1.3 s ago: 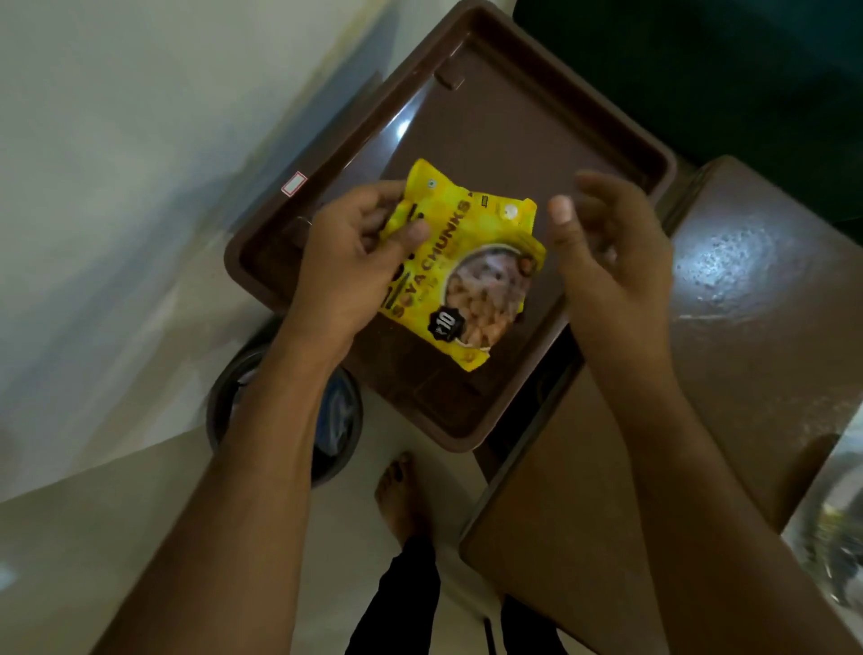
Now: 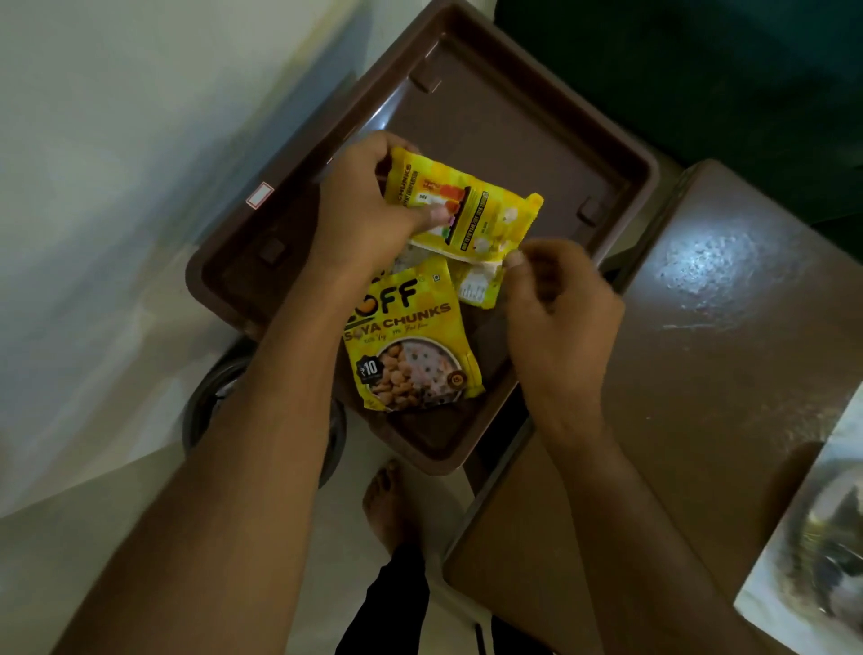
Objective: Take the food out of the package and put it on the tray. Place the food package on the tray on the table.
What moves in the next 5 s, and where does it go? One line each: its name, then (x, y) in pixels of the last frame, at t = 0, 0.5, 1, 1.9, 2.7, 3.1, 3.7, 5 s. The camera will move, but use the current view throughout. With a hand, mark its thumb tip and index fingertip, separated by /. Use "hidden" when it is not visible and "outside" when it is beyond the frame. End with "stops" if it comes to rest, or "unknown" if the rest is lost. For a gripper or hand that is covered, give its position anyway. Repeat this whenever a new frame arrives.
yellow Zoff soya chunks packet: (461, 216) (461, 227) (429, 285) (316, 227) (323, 260) (377, 295) (709, 431) outside
yellow Zoff soya chunks packet: (409, 335) (409, 335) (409, 335) (405, 342) (518, 286) (586, 326) outside outside
left hand: (446, 222)/(421, 170) (341, 145)/(350, 160) (396, 288)/(374, 220) (300, 213)/(290, 200) (345, 279)/(306, 230) (372, 282)/(363, 245) (720, 423)/(706, 380) outside
right hand: (517, 252)/(528, 245) (487, 243)/(484, 245) (512, 248)/(529, 228) (404, 346)/(458, 285) (477, 315)/(506, 273) (554, 328)/(572, 293) (843, 489)/(854, 463) outside

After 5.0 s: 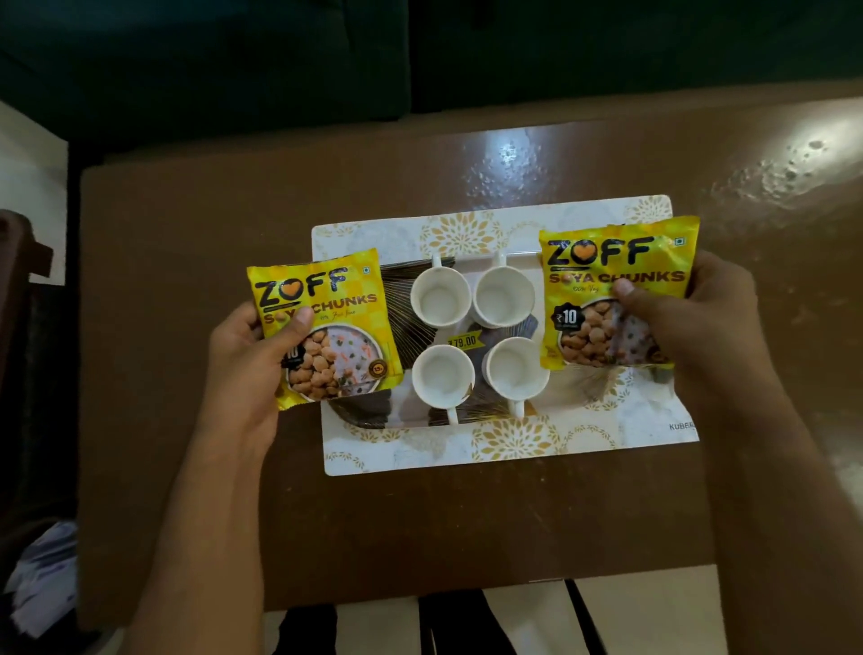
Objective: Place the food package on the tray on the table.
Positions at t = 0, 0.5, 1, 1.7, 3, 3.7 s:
yellow Zoff soya chunks packet: (325, 328) (359, 338) stops
yellow Zoff soya chunks packet: (616, 293) (605, 309) (581, 319) stops
left hand: (310, 312)/(308, 302) (350, 319)/(331, 301) (347, 316)/(331, 306) (341, 325)/(326, 327) (473, 387)/(428, 341) (470, 384)/(428, 335)
right hand: (617, 286)/(623, 261) (607, 302)/(625, 271) (582, 313)/(621, 270) (582, 310)/(612, 278) (579, 331)/(604, 308) (497, 379)/(532, 333)

